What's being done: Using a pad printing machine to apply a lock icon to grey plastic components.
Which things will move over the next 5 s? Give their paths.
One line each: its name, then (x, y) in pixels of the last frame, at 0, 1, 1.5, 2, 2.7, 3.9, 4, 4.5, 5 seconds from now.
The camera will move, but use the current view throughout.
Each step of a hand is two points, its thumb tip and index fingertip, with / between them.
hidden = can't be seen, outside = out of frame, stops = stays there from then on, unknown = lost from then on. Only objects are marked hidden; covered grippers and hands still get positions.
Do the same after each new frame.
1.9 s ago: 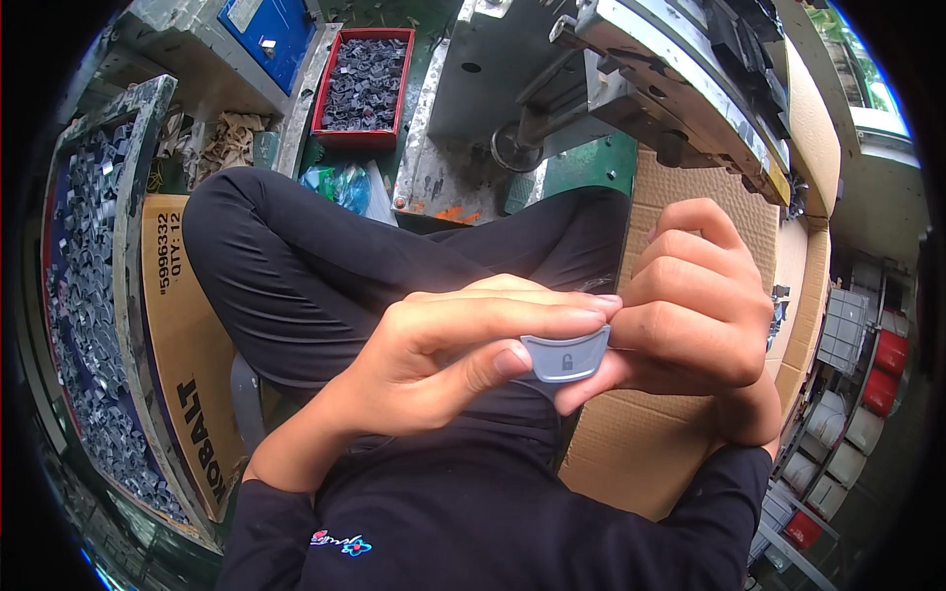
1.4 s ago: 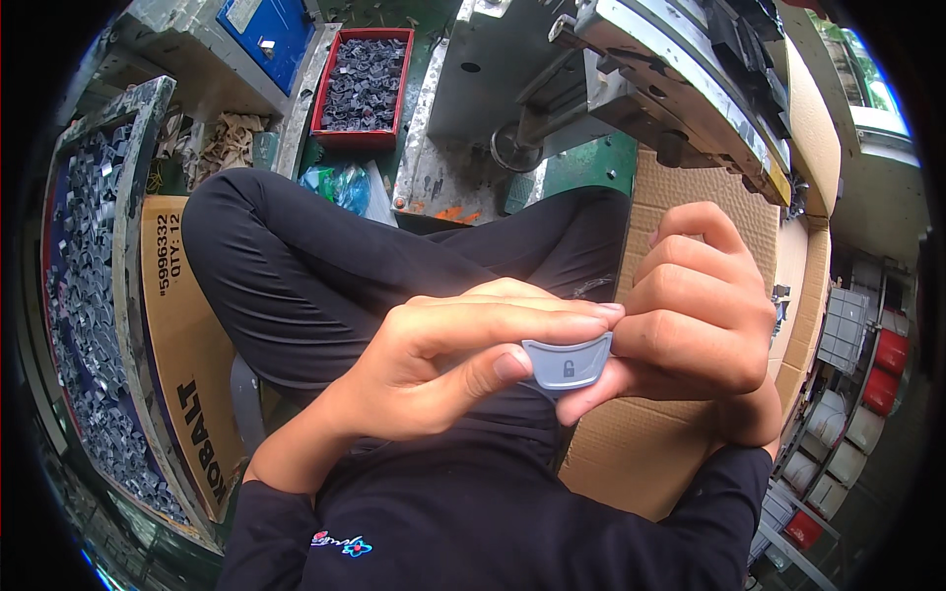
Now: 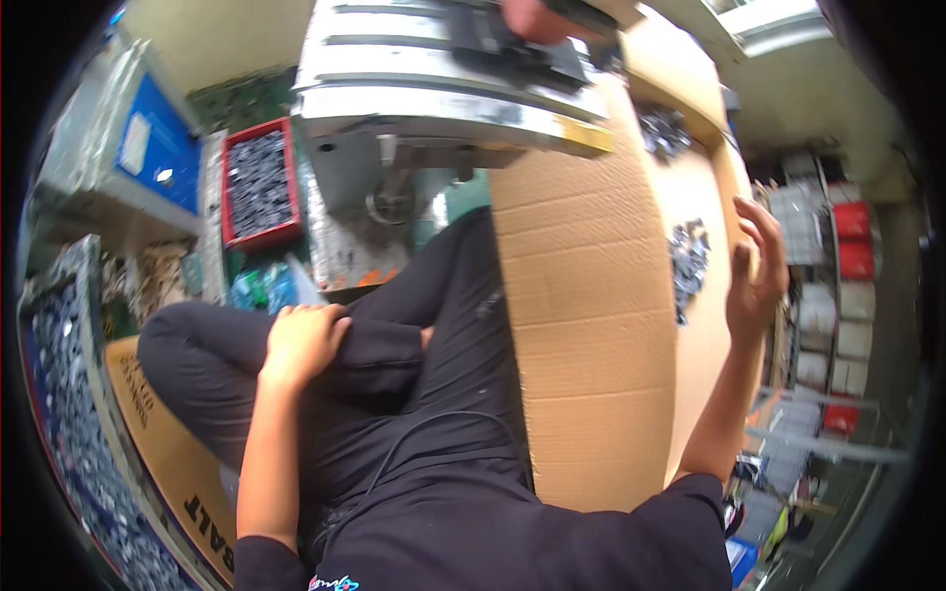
grey plastic button cap: hidden hidden hidden (683, 182) (686, 160) (454, 365) (458, 377) (470, 370) (458, 364)
pile of grey plastic parts: (687, 266) (673, 194) (674, 164) stops
left hand: (345, 323)/(339, 317) (341, 322)/(341, 313) (343, 320)/(343, 313) (342, 321)/(342, 313) (394, 298)/(410, 282) (456, 422)/(426, 303) (458, 427)/(421, 320) (474, 430)/(442, 321) (464, 432)/(419, 307)
right hand: (738, 239)/(745, 204) (630, 217)/(677, 168) (683, 211)/(706, 179) (683, 174)/(693, 167) (688, 181)/(698, 157) (486, 431)/(461, 346) (488, 451)/(460, 371) (547, 466)/(523, 357) (521, 474)/(480, 352)

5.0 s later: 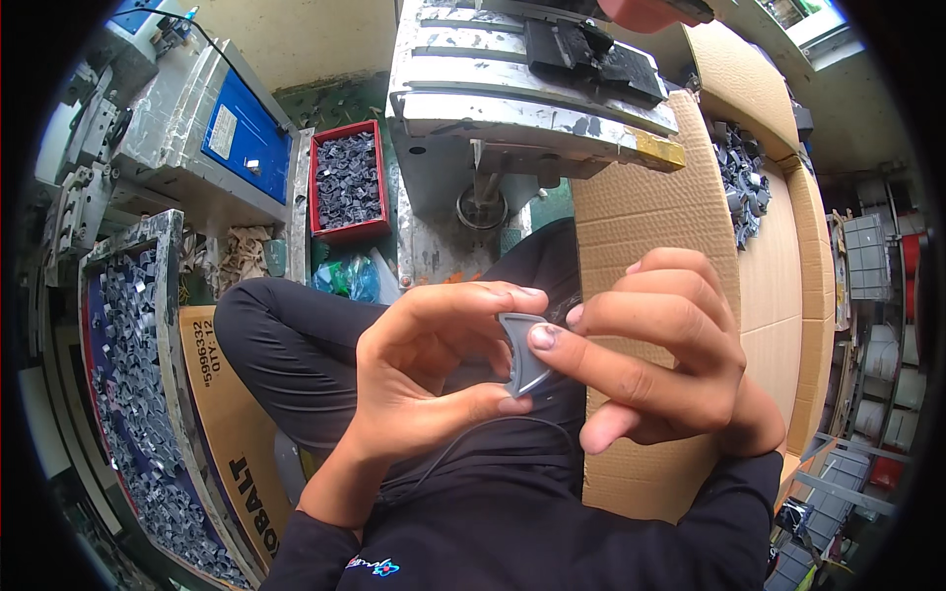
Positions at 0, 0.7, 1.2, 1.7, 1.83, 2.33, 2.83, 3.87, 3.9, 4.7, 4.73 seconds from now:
grey plastic button cap: (525, 353) (558, 314) (646, 66) (602, 42) (604, 43) (605, 47) (609, 49) hidden hidden (606, 41) (609, 40)
left hand: (521, 422)/(495, 296) (548, 377)/(530, 251) (624, 127)/(614, 33) (603, 92)/(573, 14) (606, 89)/(574, 16) (590, 69)/(581, 24) (589, 69)/(563, 22) (589, 57)/(558, 49) (591, 56)/(558, 47) (600, 63)/(586, 17) (603, 63)/(588, 16)
right hand: (568, 464)/(546, 343) (597, 324)/(579, 315) (679, 100)/(678, 71) (644, 63)/(632, 44) (642, 63)/(629, 42) (658, 102)/(617, 54) (654, 142)/(624, 72) (654, 139)/(626, 71) (655, 139)/(627, 71) (654, 123)/(631, 68) (655, 121)/(633, 67)

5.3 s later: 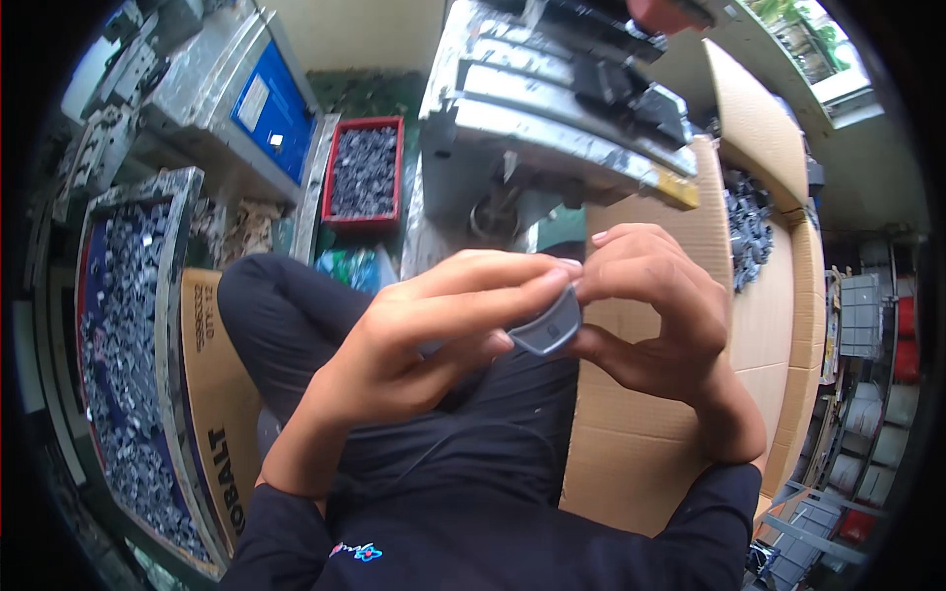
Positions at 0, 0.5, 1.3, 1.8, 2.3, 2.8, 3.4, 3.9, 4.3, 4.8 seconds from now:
grey plastic button cap: (548, 325) (517, 377) hidden hidden hidden hidden hidden hidden hidden hidden
grey plastic button cap: hidden hidden hidden hidden hidden hidden (761, 175) (664, 137) (637, 103) (640, 96)
left hand: (521, 347)/(560, 278) (482, 382)/(532, 342) (397, 292)/(389, 271) (433, 317)/(430, 301) (431, 317)/(427, 302) (432, 316)/(427, 300) (429, 148)/(476, 138) (595, 65)/(605, 53) (606, 84)/(613, 56) (624, 105)/(624, 69)
right hand: (556, 332)/(577, 287) (519, 386)/(540, 347) (672, 262)/(705, 237) (780, 176)/(771, 166) (730, 212)/(731, 207) (726, 203)/(728, 204) (775, 192)/(777, 186) (685, 148)/(684, 126) (669, 118)/(661, 95) (671, 141)/(653, 103)

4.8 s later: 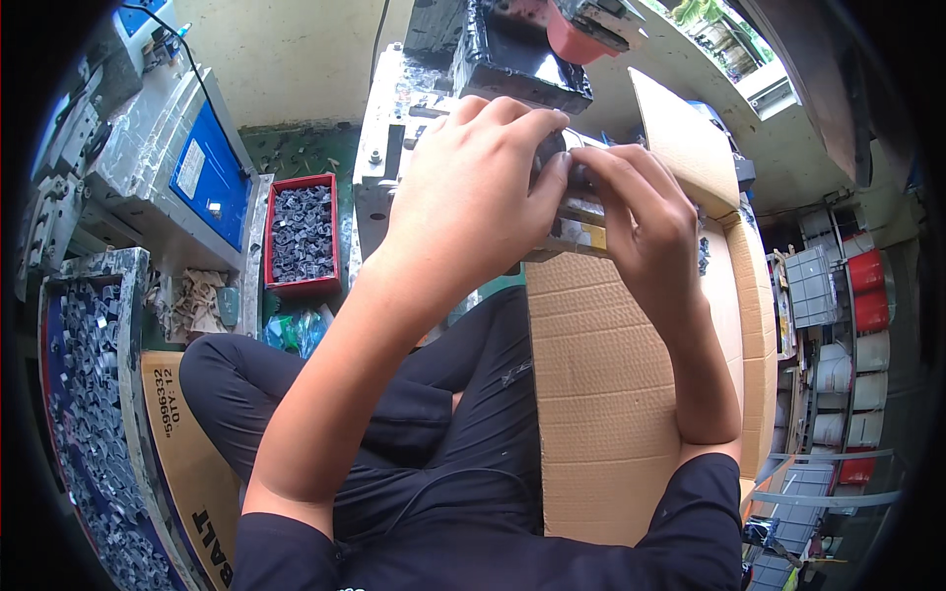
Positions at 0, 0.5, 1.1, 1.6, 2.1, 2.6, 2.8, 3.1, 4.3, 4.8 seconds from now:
grey plastic button cap: (569, 148) (567, 143) (568, 145) (575, 148) (573, 148) (575, 146) (570, 147) (572, 147) (511, 379) (468, 445)
left hand: (554, 160)/(552, 121) (551, 158)/(543, 114) (557, 164)/(540, 118) (559, 165)/(545, 120) (557, 167)/(540, 118) (561, 162)/(534, 101) (563, 161)/(531, 102) (562, 159)/(530, 121) (477, 401)/(523, 335) (441, 457)/(477, 417)
right hand: (601, 188)/(583, 154) (595, 221)/(581, 168) (591, 231)/(581, 174) (605, 226)/(591, 174) (604, 228)/(588, 173) (608, 226)/(590, 171) (606, 227)/(588, 170) (607, 229)/(589, 171) (529, 375)/(549, 350) (490, 445)/(495, 421)

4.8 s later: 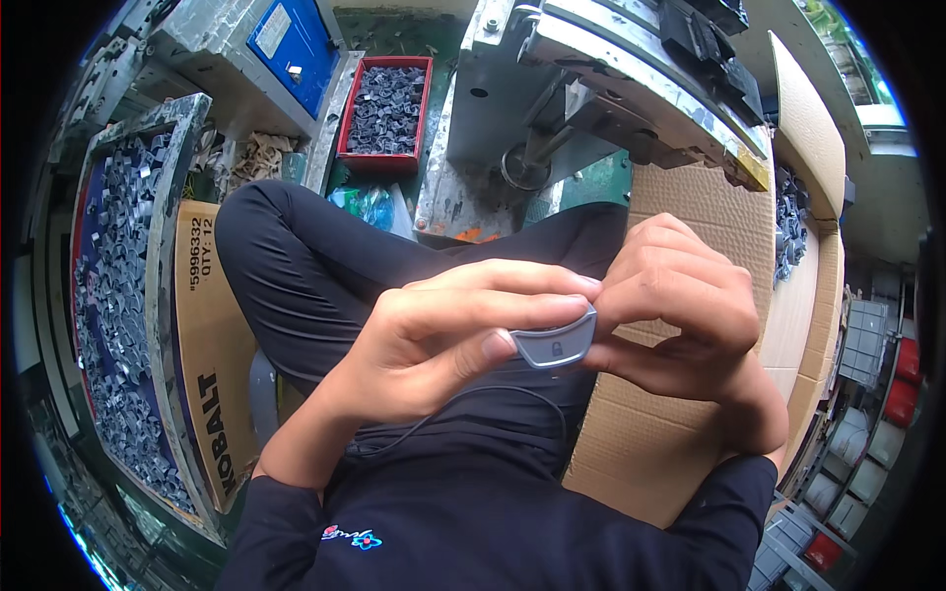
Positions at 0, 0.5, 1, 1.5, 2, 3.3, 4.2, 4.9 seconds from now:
grey plastic button cap: (554, 343) (553, 333) (183, 231) (139, 373) (158, 370) hidden hidden hidden
grey plastic button cap: hidden hidden hidden hidden hidden hidden (827, 157) (753, 69)
left hand: (524, 346)/(575, 310) (523, 326)/(571, 294) (139, 270)/(180, 206) (147, 376)/(135, 371) (164, 374)/(152, 372) (138, 324)/(133, 307) (634, 16)/outside (693, 51)/(686, 39)
right hand: (573, 353)/(596, 320) (568, 357)/(595, 309) (698, 150)/(699, 94) (705, 126)/(693, 76) (711, 128)/(707, 91) (773, 248)/(775, 227) (816, 184)/(838, 137) (766, 107)/(775, 74)

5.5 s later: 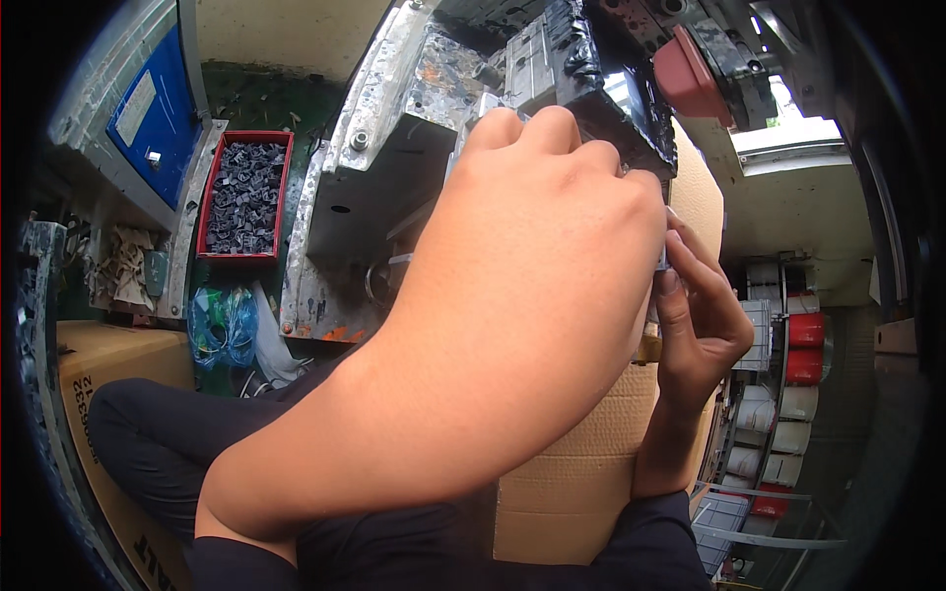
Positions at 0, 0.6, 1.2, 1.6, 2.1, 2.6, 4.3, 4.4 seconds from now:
grey plastic button cap: (662, 251) (663, 249) (663, 247) (664, 255) (664, 267) (665, 280) outside outside
left hand: (600, 240)/(610, 197) (646, 259)/(655, 211) (626, 264)/(630, 222) (620, 270)/(619, 236) (617, 261)/(610, 231) (641, 335)/(681, 258) outside/(460, 554) outside/(462, 557)
right hand: (654, 278)/(663, 236) (680, 295)/(661, 236) (659, 345)/(660, 280) (664, 337)/(660, 275) (673, 299)/(657, 246) (667, 334)/(668, 277) outside/(494, 582) outside/(494, 582)

